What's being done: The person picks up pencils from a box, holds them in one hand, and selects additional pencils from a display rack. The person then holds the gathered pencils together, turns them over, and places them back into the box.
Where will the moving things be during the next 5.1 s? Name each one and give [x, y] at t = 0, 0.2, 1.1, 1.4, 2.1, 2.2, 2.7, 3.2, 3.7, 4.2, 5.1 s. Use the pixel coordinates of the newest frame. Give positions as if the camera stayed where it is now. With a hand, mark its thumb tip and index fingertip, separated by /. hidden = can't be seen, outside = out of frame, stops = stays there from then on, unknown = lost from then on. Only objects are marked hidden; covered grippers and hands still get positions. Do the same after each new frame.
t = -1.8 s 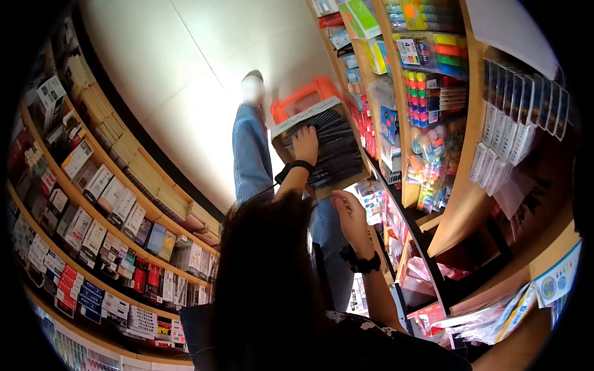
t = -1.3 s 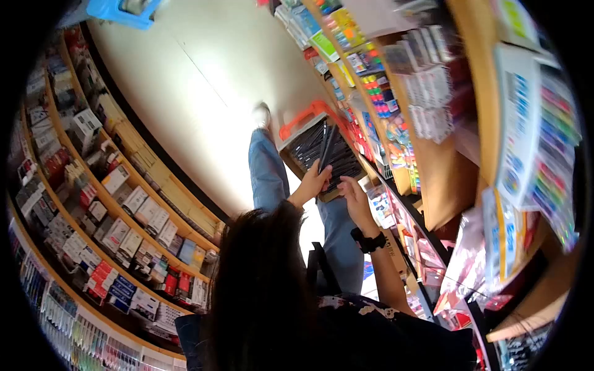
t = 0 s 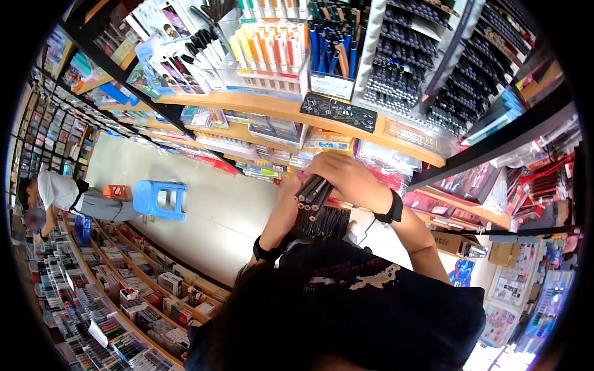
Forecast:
bunch of dark pencils: [316, 190] [327, 189] [361, 175] [364, 176] [348, 182] [349, 176] [356, 174] [343, 189] [298, 169] [330, 200] [340, 195]
dark pencil: hidden hidden hidden hidden [301, 239] [288, 223] hidden hidden hidden hidden hidden
left hand: [297, 179]/[319, 180] [295, 189]/[307, 175] [324, 205]/[338, 198] [330, 217]/[340, 210] [233, 260]/[225, 243] [208, 237]/[208, 218] [307, 182]/[313, 175] [358, 198]/[345, 181] [265, 141]/[275, 145] [325, 164]/[331, 154] [341, 164]/[345, 157]
right hand: [322, 187]/[311, 172] [342, 177]/[335, 168] [365, 166]/[364, 160] [361, 167]/[363, 165] [340, 181]/[343, 172] [337, 179]/[341, 173] [361, 148]/[360, 156] [351, 162]/[335, 161] [377, 191]/[385, 169] [341, 206]/[341, 204] [366, 179]/[364, 174]

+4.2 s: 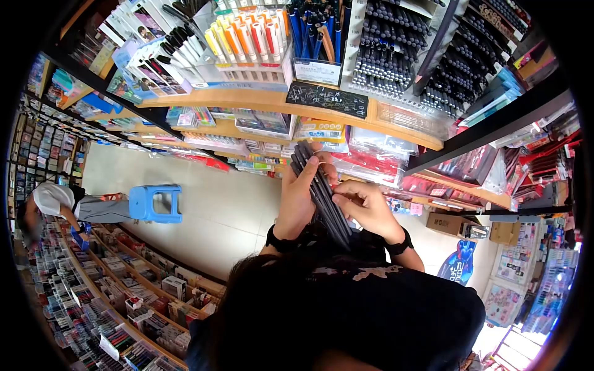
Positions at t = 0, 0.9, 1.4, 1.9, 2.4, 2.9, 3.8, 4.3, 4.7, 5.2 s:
bunch of dark pencils: [321, 194] [331, 188] [341, 196] [322, 189] [323, 173] [335, 180] [336, 189] [328, 184] [323, 175] [332, 175]
dark pencil: hidden hidden hidden hidden hidden hidden [346, 171] [434, 71] [381, 172] [409, 127]
left hand: [313, 155]/[319, 143] [330, 154]/[334, 146] [350, 166]/[355, 168] [320, 144]/[322, 146] [315, 124]/[319, 120] [332, 134]/[349, 123] [338, 151]/[357, 136] [320, 139]/[325, 133] [299, 126]/[303, 125] [305, 130]/[312, 132]
right hand: [335, 198]/[334, 196] [359, 168]/[356, 162] [349, 153]/[349, 152] [525, 133]/[526, 122] [443, 3]/outside [344, 115]/[338, 104] [344, 122]/[340, 123] [486, 54]/[478, 42] [401, 200]/[405, 202] [408, 171]/[419, 174]

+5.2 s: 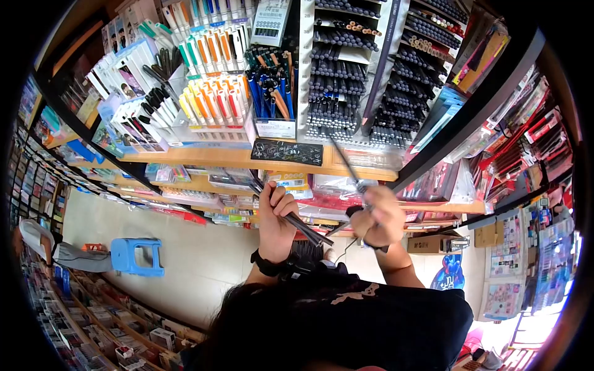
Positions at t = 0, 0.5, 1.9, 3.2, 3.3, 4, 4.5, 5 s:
bunch of dark pencils: [294, 219] [286, 221] [297, 231] [296, 229] [294, 233] [290, 227] [291, 225] [283, 230]
dark pencil: [350, 169] [355, 129] hidden hidden hidden hidden hidden hidden
dark pencil: hidden hidden hidden hidden hidden [291, 210] [291, 205] [366, 97]
left hand: [268, 183]/[273, 184] [265, 182]/[272, 182] [294, 190]/[302, 191] [293, 186]/[306, 181] [291, 185]/[304, 182] [286, 184]/[303, 184] [286, 183]/[303, 182] [274, 184]/[289, 182]
right hand: [356, 205]/[362, 206] [366, 141]/[368, 139] [289, 171]/[284, 166] outside outside [279, 157]/[283, 160] [283, 158]/[282, 158] [433, 87]/[432, 74]

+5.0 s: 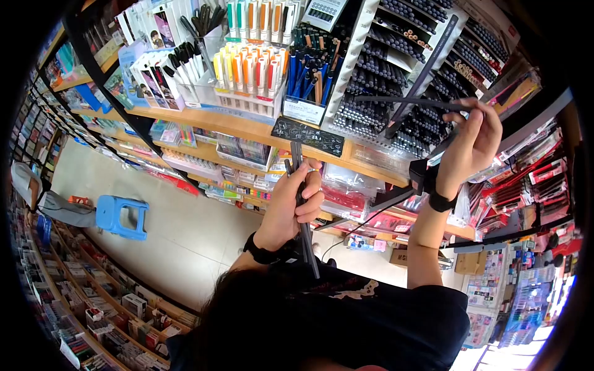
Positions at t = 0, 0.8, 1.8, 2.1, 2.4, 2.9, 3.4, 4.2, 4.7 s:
bunch of dark pencils: [303, 211] [309, 215] [317, 221] [314, 221] [310, 226] [310, 222] [305, 217] [307, 222] [305, 223]
dark pencil: [413, 101] [380, 144] hidden hidden hidden hidden hidden hidden hidden
dark pencil: hidden hidden hidden [320, 201] [331, 189] [449, 74] hidden hidden hidden
left hand: [303, 163]/[319, 165] [311, 169]/[324, 171] [328, 178]/[344, 185] [324, 176]/[344, 183] [323, 178]/[343, 184] [319, 181]/[335, 185] [311, 175]/[328, 180] [315, 172]/[336, 176] [315, 174]/[334, 174]
right hand: [474, 110]/[475, 98] [381, 172]/[385, 171] [329, 161]/[325, 161] [332, 157]/[324, 157] [345, 146]/[338, 146] [493, 119]/[500, 110] [382, 40]/[382, 30] [322, 144]/[315, 146] [321, 152]/[315, 151]

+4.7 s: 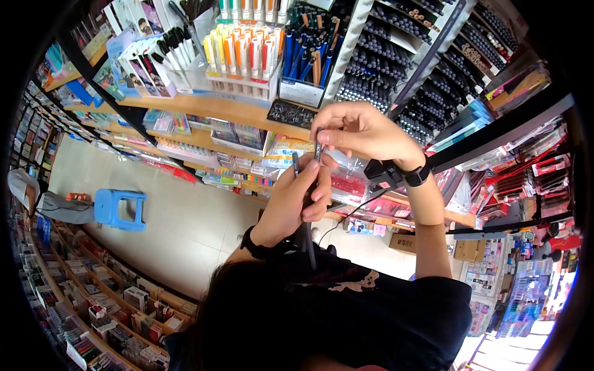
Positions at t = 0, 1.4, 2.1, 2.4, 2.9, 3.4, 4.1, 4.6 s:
dark pencil: hidden [297, 181] [304, 179] [460, 61] hidden hidden hidden hidden
left hand: [316, 157]/[337, 158] [290, 149]/[317, 142] [304, 154]/[324, 148] [298, 154]/[298, 121] [279, 159]/[280, 135] [246, 176]/[249, 166] [275, 232]/[269, 230] [278, 227]/[275, 224]
right hand: [323, 134]/[316, 132] [385, 28]/[390, 19] [305, 132]/[303, 129] [494, 85]/[493, 69] [430, 38]/[425, 20] [406, 46]/[410, 34] [282, 224]/[284, 226] [290, 228]/[290, 230]

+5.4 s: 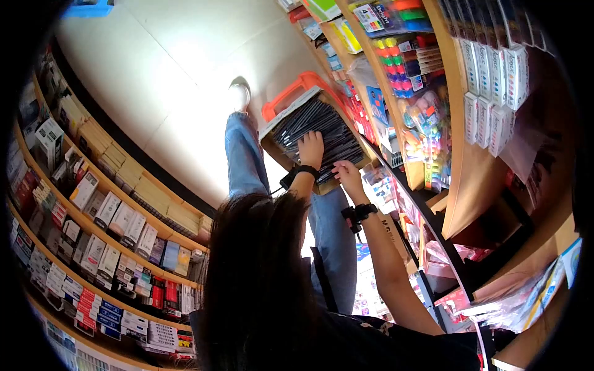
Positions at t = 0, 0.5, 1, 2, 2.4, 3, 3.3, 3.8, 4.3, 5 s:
bunch of dark pencils: hidden [328, 138] outside hidden hidden hidden hidden outside hidden hidden
left hand: [317, 141]/[315, 134] [333, 143]/[324, 141] outside outside outside outside unknown
right hand: [339, 164]/[334, 161] [358, 188]/[353, 186] [486, 361]/outside unknown

